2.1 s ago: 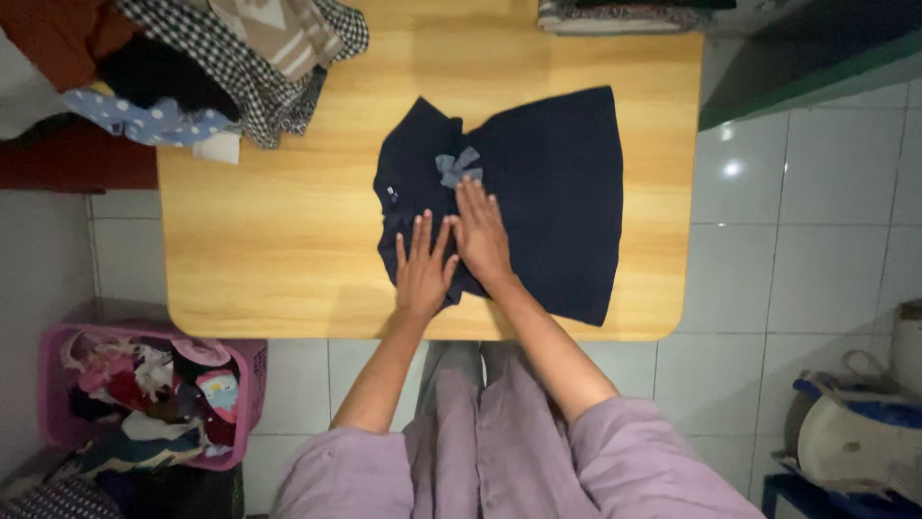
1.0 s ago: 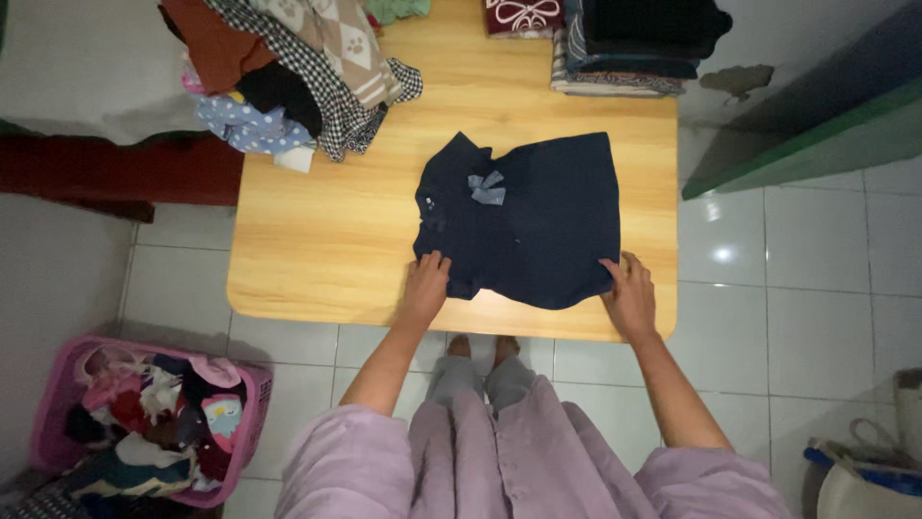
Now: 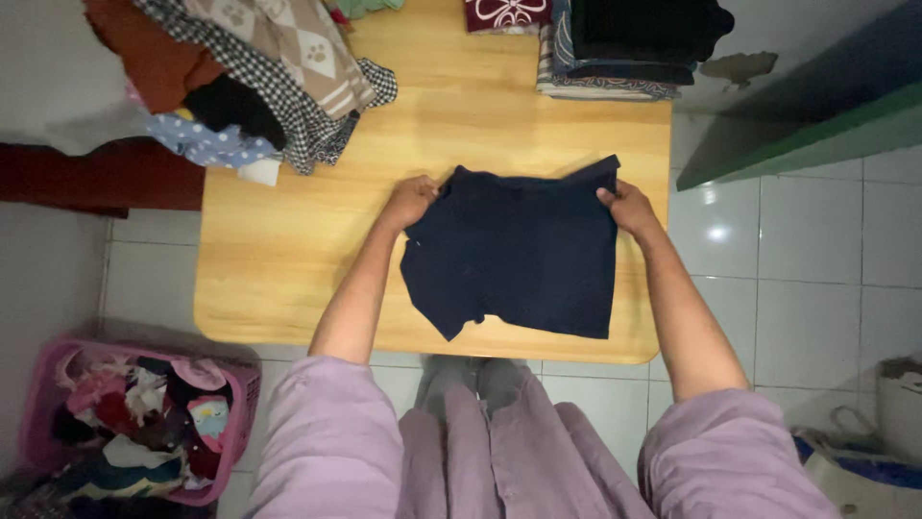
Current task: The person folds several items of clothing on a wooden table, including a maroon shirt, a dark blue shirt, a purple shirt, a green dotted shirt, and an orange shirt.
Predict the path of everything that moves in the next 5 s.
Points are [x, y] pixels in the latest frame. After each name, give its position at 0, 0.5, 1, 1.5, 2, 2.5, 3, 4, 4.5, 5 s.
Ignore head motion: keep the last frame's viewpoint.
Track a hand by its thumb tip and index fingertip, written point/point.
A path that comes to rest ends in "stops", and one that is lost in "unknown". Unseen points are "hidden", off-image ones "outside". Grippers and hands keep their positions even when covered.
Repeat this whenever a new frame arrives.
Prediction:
dark blue shirt with bow: [510, 252] [511, 244] [512, 234] [498, 216] [494, 223] [494, 227] [501, 220] [504, 256] [496, 243] [500, 241]
left hand: [432, 189]/[437, 191] [477, 228]/[477, 190] [474, 217]/[463, 175] [443, 265]/[418, 230] [425, 324]/[425, 295] [412, 283]/[413, 275] [422, 241]/[410, 233] [418, 251]/[427, 237] [458, 233]/[445, 205] [420, 247]/[392, 229]
right hand: [596, 189]/[596, 183] [489, 221]/[490, 194] [586, 204]/[604, 181] [532, 246]/[546, 220] [584, 328]/[580, 304] [602, 290]/[589, 280] [591, 257]/[593, 255] [584, 232]/[580, 218] [527, 233]/[536, 207] [578, 250]/[611, 243]

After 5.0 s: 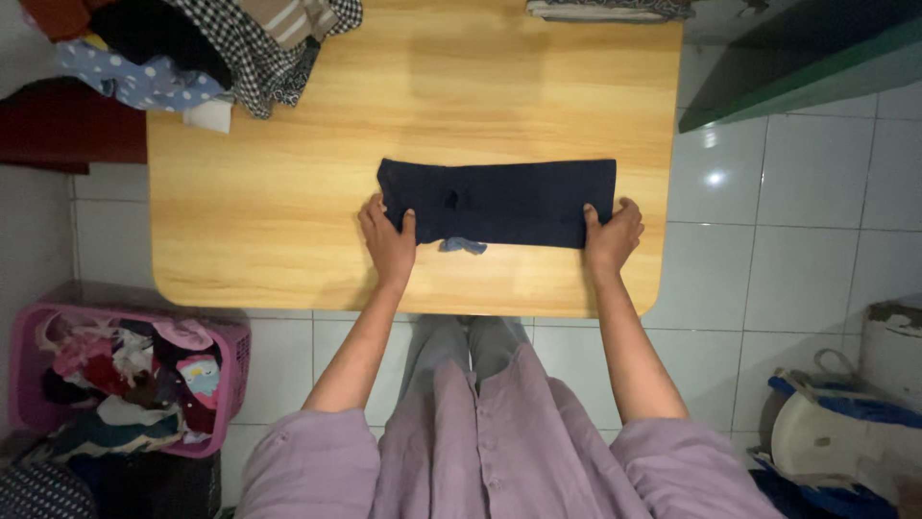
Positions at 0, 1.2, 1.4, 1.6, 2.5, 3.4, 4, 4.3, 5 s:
dark blue shirt with bow: [500, 203] [558, 194] [552, 200] [549, 196] [554, 200] [535, 173] outside outside outside
beige patterned cardigan: [285, 17] [285, 17] [285, 17] [285, 17] [285, 17] [285, 17] [285, 17] [285, 17] outside
black-and-white checkered garment: [245, 55] [245, 55] [245, 55] [245, 55] [245, 55] [245, 55] [245, 55] [245, 55] outside
left hand: [411, 212]/[379, 192] [553, 249]/[567, 211] [515, 214]/[530, 178] [533, 201]/[535, 161] [496, 205]/[495, 196] [501, 183]/[490, 154] outside outside [321, 63]/[310, 29]
right hand: [587, 211]/[623, 203] [595, 195]/[586, 181] [577, 194]/[581, 177] [559, 188]/[575, 161] [605, 243]/[629, 224] [560, 203]/[565, 169] outside outside [319, 34]/outside

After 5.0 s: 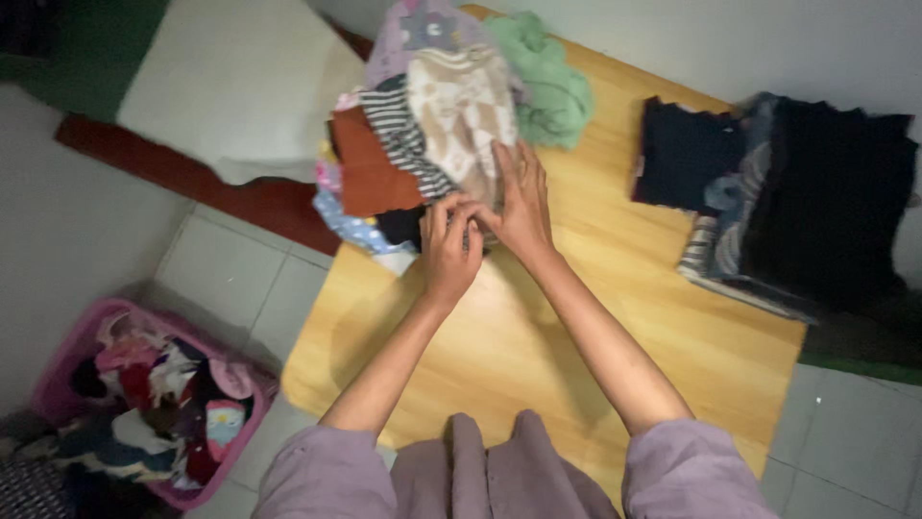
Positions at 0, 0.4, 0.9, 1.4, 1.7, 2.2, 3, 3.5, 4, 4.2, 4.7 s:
purple cartoon T-shirt: [421, 35] [421, 35] [421, 35] [421, 35] [421, 35] [421, 35] [420, 47] [540, 179] [559, 184] [624, 262] [607, 406]
beige patterned cardigan: [464, 123] [495, 126] [573, 196] [491, 173] [522, 191] [503, 209] [501, 209] [493, 208] [486, 207] stops
black-and-white checkered garment: [401, 133] [458, 196] [476, 200] [451, 223] [460, 189] [434, 142] [427, 140] [424, 232] stops
rust orange shirt: [367, 166] [368, 192] [368, 208] [369, 198] [387, 201] [358, 199] stops
green dotted shirt: hidden [459, 115] [459, 115] [459, 115] [459, 115] [459, 115] [453, 96] [476, 246] [500, 244] [490, 213] [454, 214]
left hand: [472, 225]/[477, 206] [430, 216]/[408, 178] [445, 190]/[433, 165] [428, 216]/[419, 189] [464, 255]/[457, 231] [480, 197]/[472, 159] [476, 202]/[469, 168] [468, 221]/[439, 176] [486, 247]/[486, 220] [478, 247]/[478, 218] [531, 325]/[546, 301]
right hand: [472, 204]/[499, 145] [515, 182]/[535, 146] [588, 245]/[604, 201] [513, 244]/[511, 200] [510, 252]/[509, 208] [502, 128]/[502, 110] [497, 68]/[504, 54] [504, 192]/[503, 194] [618, 205]/[610, 210] [676, 253]/[686, 249] [656, 382]/[644, 389]

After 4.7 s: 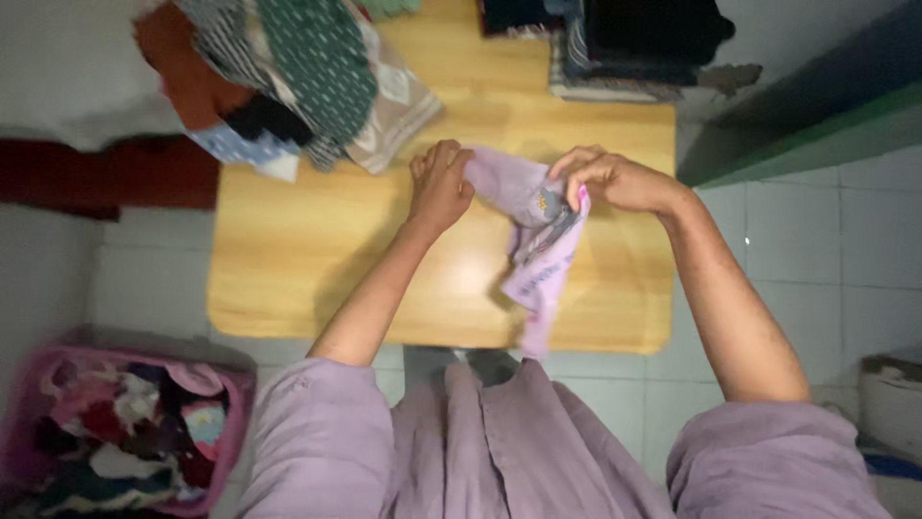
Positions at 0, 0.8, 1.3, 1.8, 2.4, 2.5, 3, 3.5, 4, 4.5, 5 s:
purple cartoon T-shirt: [540, 223] [524, 227] [490, 232] [503, 235] [500, 222] [497, 225] [519, 191] [524, 114] [513, 167] [518, 168] [534, 182]
left hand: [463, 187]/[470, 158] [455, 205]/[444, 198] [425, 210]/[407, 188] [444, 231]/[443, 234] [464, 249]/[443, 253] [464, 249]/[433, 252] [431, 134]/[417, 135] [424, 154]/[409, 141] [430, 241]/[423, 226] [467, 236]/[471, 207] [488, 215]/[490, 187]
right hand: [585, 196]/[575, 205] [554, 289]/[558, 273] [568, 236]/[569, 237] [582, 257]/[579, 239] [573, 233]/[575, 222] [571, 246]/[572, 235] [614, 154]/[610, 162] [629, 185]/[623, 169] [601, 234]/[597, 225] [595, 242]/[614, 229] [554, 203]/[562, 179]

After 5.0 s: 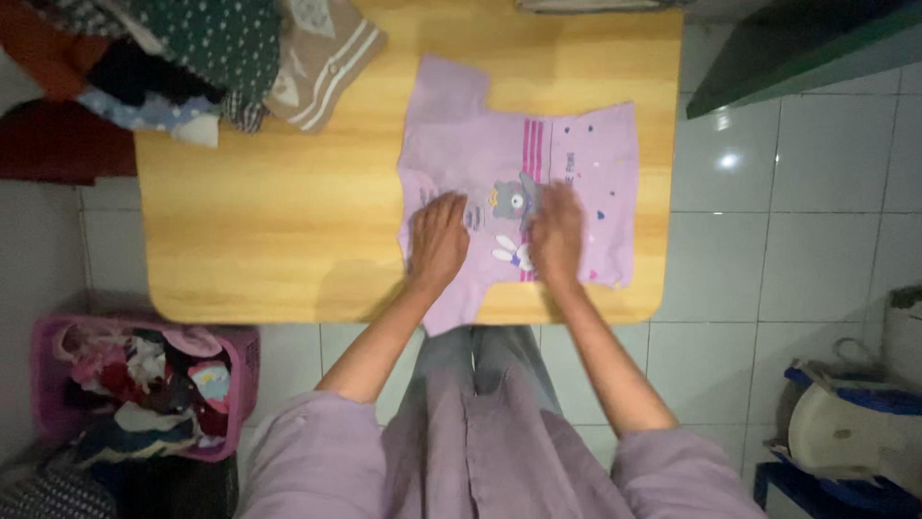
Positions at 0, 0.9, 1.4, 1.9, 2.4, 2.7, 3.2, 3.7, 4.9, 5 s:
purple cartoon T-shirt: [511, 198] [507, 191] [508, 181] [504, 182] [516, 211] [485, 162] [480, 145] [469, 163] [498, 205] [499, 207]
left hand: [462, 231]/[462, 197] [465, 230]/[456, 191] [408, 261]/[418, 226] [422, 235]/[430, 224] [391, 154]/[397, 149] [386, 111]/[355, 79] [422, 255]/[427, 238] [400, 247]/[409, 238] [459, 188]/[446, 151] [453, 179]/[438, 143]
right hand: [538, 216]/[547, 187] [516, 224]/[522, 196] [612, 276]/[626, 240] [611, 243]/[614, 232] [664, 172]/[659, 168] [618, 134]/[629, 106] [573, 229]/[570, 213] [575, 247]/[570, 238] [495, 195]/[498, 166] [496, 182]/[497, 154]

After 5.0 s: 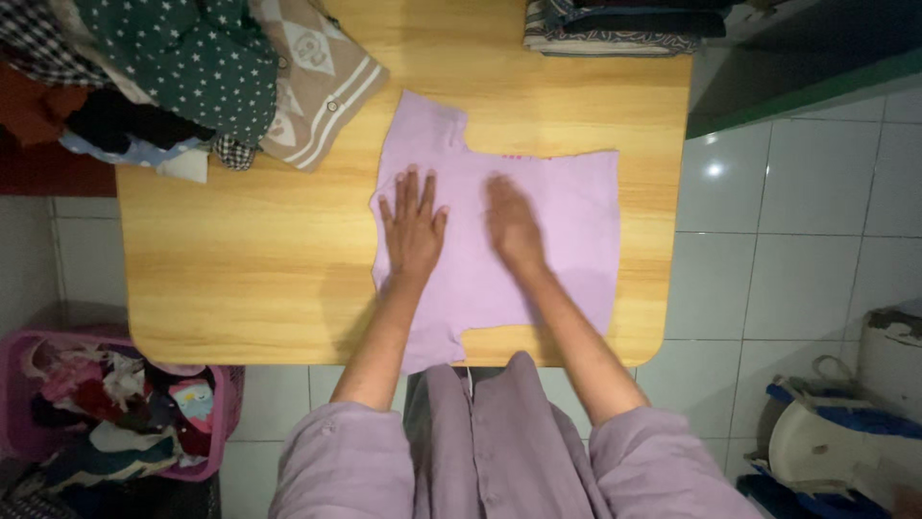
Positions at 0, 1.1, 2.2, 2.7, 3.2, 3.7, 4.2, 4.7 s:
purple cartoon T-shirt: [493, 239] [470, 223] [472, 208] [476, 213] [478, 219] [477, 241] [475, 226] [478, 232]
left hand: [445, 210]/[431, 173] [370, 330]/[382, 313] [370, 238]/[363, 221] [373, 220]/[349, 187] [413, 146]/[398, 126] [371, 258]/[383, 243] [431, 226]/[415, 197] [442, 230]/[414, 191]
right hand: [490, 214]/[491, 185] [574, 321]/[576, 305] [581, 243]/[591, 220] [584, 233]/[592, 205] [564, 191]/[554, 160] [568, 255]/[564, 240] [492, 230]/[497, 203] [577, 240]/[575, 231]

